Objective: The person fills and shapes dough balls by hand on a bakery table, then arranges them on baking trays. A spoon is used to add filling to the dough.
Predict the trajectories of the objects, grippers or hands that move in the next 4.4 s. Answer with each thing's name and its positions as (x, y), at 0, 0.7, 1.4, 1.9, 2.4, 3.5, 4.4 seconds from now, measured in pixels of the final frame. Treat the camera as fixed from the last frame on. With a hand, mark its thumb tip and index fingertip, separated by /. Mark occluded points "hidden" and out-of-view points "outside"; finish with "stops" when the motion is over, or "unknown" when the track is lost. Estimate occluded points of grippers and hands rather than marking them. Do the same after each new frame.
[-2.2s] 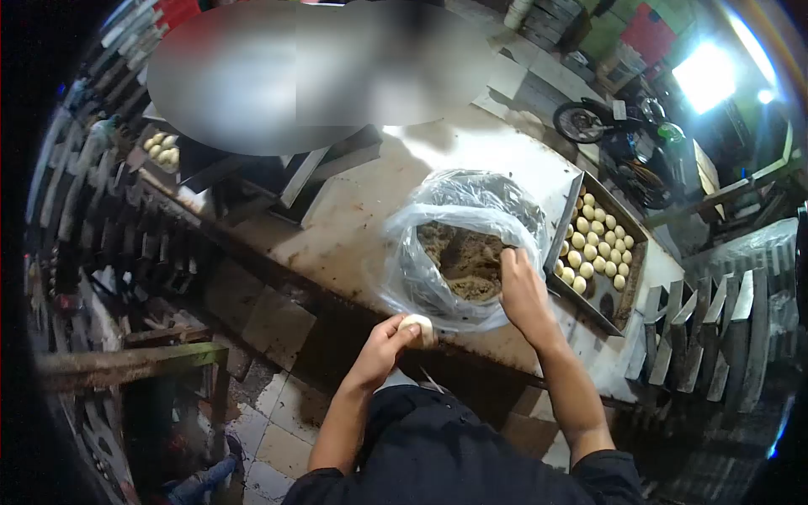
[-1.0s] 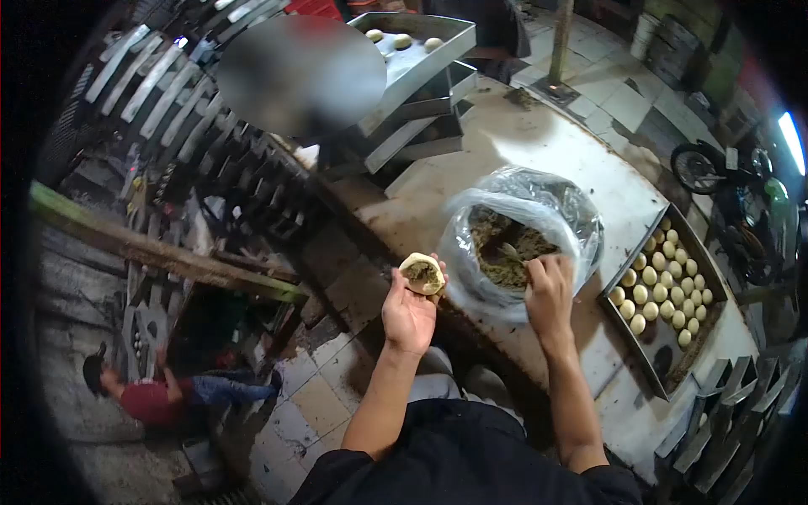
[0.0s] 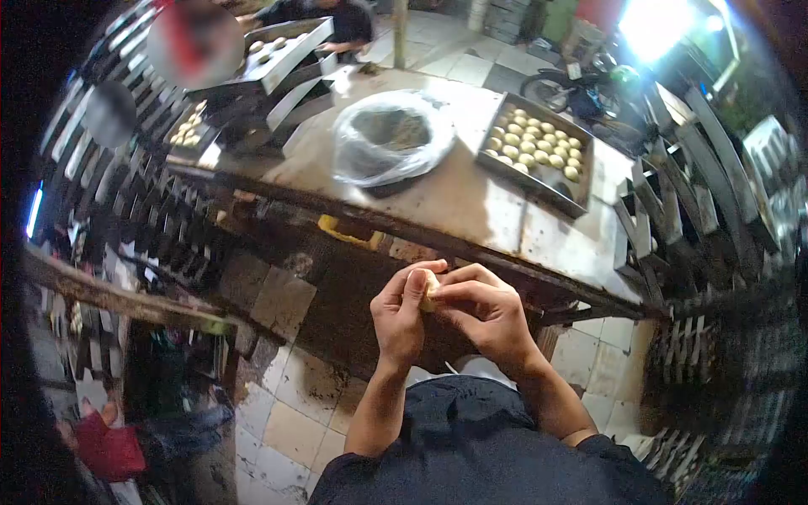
pale dough ball: (428, 290) (616, 334) (754, 192) stops
pale dough ball: hidden hidden (582, 131) (534, 161) hidden (333, 127) (356, 122)
left hand: (423, 278)/(439, 269) (663, 317)/(653, 326) (591, 145)/(585, 140) (538, 156)/(533, 158) (571, 198)/(571, 209) (336, 133)/(347, 135) (368, 134)/(352, 120)
right hand: (442, 311)/(441, 297) (655, 331)/(657, 321) (761, 144)/(760, 127) (762, 137)/(759, 130) (573, 177)/(575, 172) (409, 132)/(407, 130) (389, 132)/(378, 116)

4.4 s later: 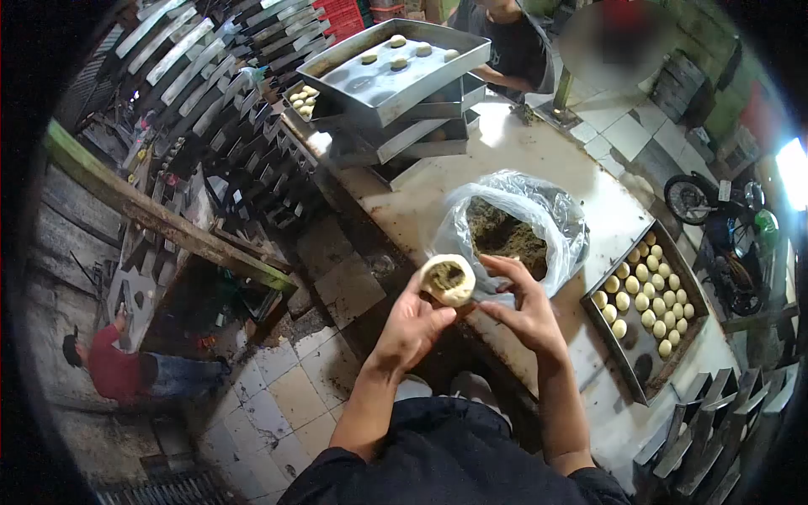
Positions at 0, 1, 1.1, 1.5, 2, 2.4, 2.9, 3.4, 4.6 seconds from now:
metal spoon: hidden hidden hidden hidden hidden hidden hidden (582, 389) (509, 241)
pale dough ball: (448, 279) outside outside outside outside hidden hidden hidden hidden
left hand: (453, 308)/(448, 262) outside outside outside unknown
right hand: (484, 303)/(484, 268) outside outside outside unknown

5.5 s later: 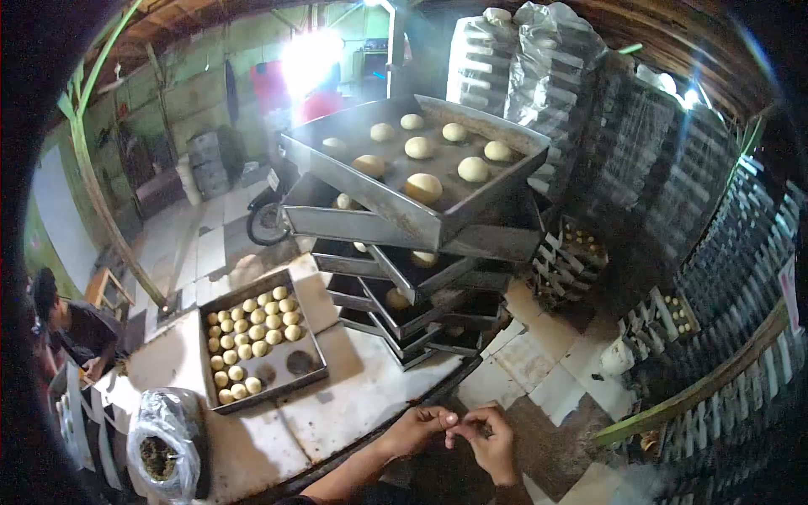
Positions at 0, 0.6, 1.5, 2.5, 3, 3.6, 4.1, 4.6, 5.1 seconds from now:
dark square baking tray: hidden hidden (699, 504) (699, 504) outside outside (705, 497) (682, 491) (641, 457)
left hand: (450, 415)/(451, 429) (439, 375)/(448, 377) (645, 492)/(634, 495) (719, 470)/(715, 470) (684, 485)/(678, 487) (681, 492)/(675, 493) (676, 492)/(670, 493) outside outside
right hand: (459, 424)/(470, 418) (454, 148)/(452, 147) (650, 497)/(656, 489) (719, 470)/(719, 470) outside outside outside outside (666, 479)/(656, 475)

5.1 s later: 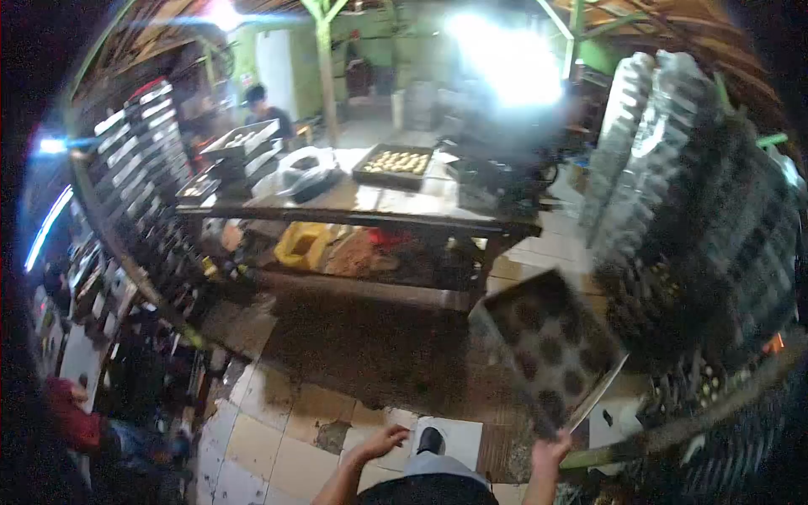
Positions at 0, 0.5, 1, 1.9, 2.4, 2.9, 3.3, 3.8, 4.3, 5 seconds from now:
metal spoon: hidden hidden hidden hidden hidden (309, 150) (305, 158) (298, 154) (291, 149) (305, 151)
dark square baking tray: (553, 347) (568, 160) (565, 101) (503, 85) stops
pale dough ball: hidden hidden (375, 168) (375, 168) (389, 164) (311, 185) (284, 167) (286, 168) (299, 155) (304, 164)
left hand: (405, 431)/(406, 431) (336, 457)/(341, 462) (312, 262)/(312, 272) (391, 172)/(384, 167) (389, 161)/(390, 167) (313, 184)/(314, 188) (287, 167)/(290, 169) (287, 168)/(290, 169) (299, 156)/(303, 156) (300, 163)/(306, 162)
right hand: (563, 428)/(559, 419) (590, 218)/(581, 208) (565, 129)/(580, 131) (524, 72)/(526, 79) (493, 103)/(497, 106) (317, 151)/(316, 149) (311, 159)/(308, 157) (302, 166)/(304, 168) (295, 148)/(296, 148) (307, 164)/(306, 155)

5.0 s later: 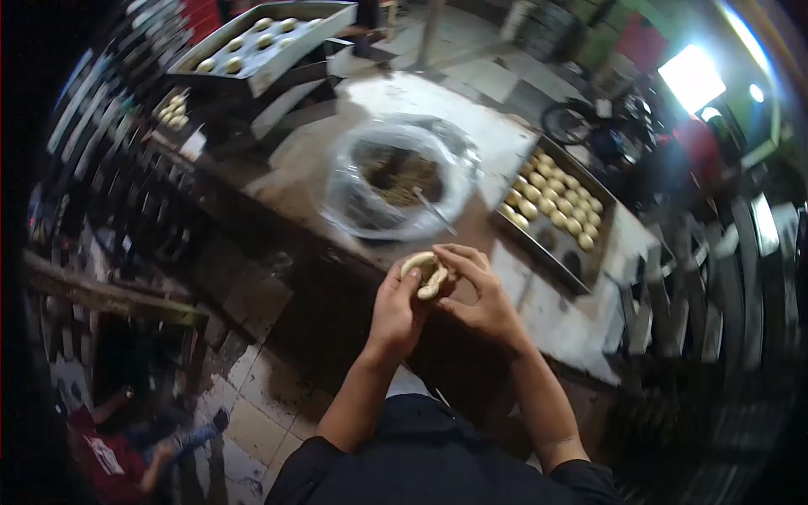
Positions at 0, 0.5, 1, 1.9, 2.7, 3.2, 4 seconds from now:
pale dough ball: (424, 275) (595, 478) outside (564, 335) hidden (788, 338) hidden
pale dough ball: (528, 210) (528, 210) (528, 210) (528, 210) (528, 210) (571, 214) (394, 316)
left hand: (412, 268)/(430, 257) (605, 478)/(610, 468) (617, 503)/(615, 498) (582, 332)/(581, 324) (543, 203)/(537, 207) (563, 210)/(564, 204) (382, 312)/(394, 304)
right hand: (441, 301)/(439, 255) (589, 498)/(601, 490) outside (589, 330)/(572, 315) unknown

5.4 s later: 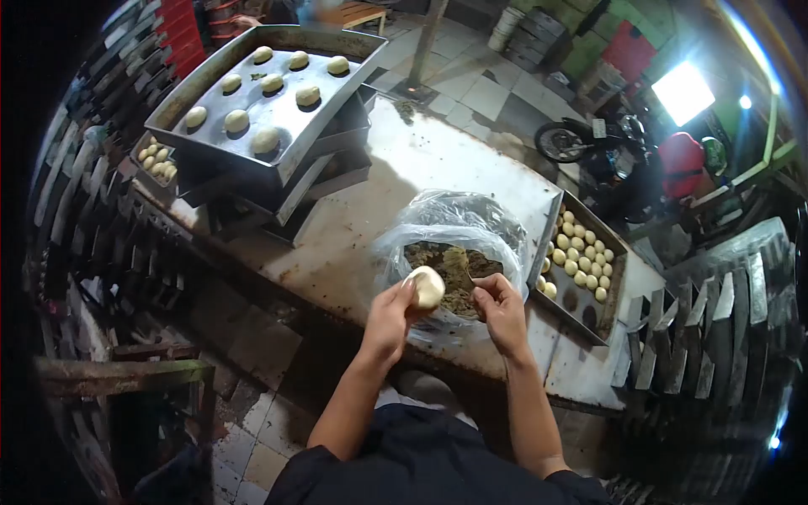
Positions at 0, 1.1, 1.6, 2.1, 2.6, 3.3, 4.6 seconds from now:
pale dough ball: (424, 288) (591, 481) (621, 469) (603, 372) (632, 366) (760, 347) hidden
pale dough ball: (549, 290) (549, 290) (549, 290) (549, 290) (549, 290) hidden (473, 385)
left hand: (410, 281)/(426, 278) (613, 498)/(616, 488) (641, 486)/(646, 473) (622, 360)/(618, 367) (669, 353)/(667, 336) (559, 274)/(557, 276) (464, 383)/(471, 376)
right hand: (478, 290)/(473, 288) outside (637, 482)/(638, 478) (625, 374)/(626, 368) (649, 367)/(641, 358) (766, 345)/(767, 339) (467, 270)/(463, 263)

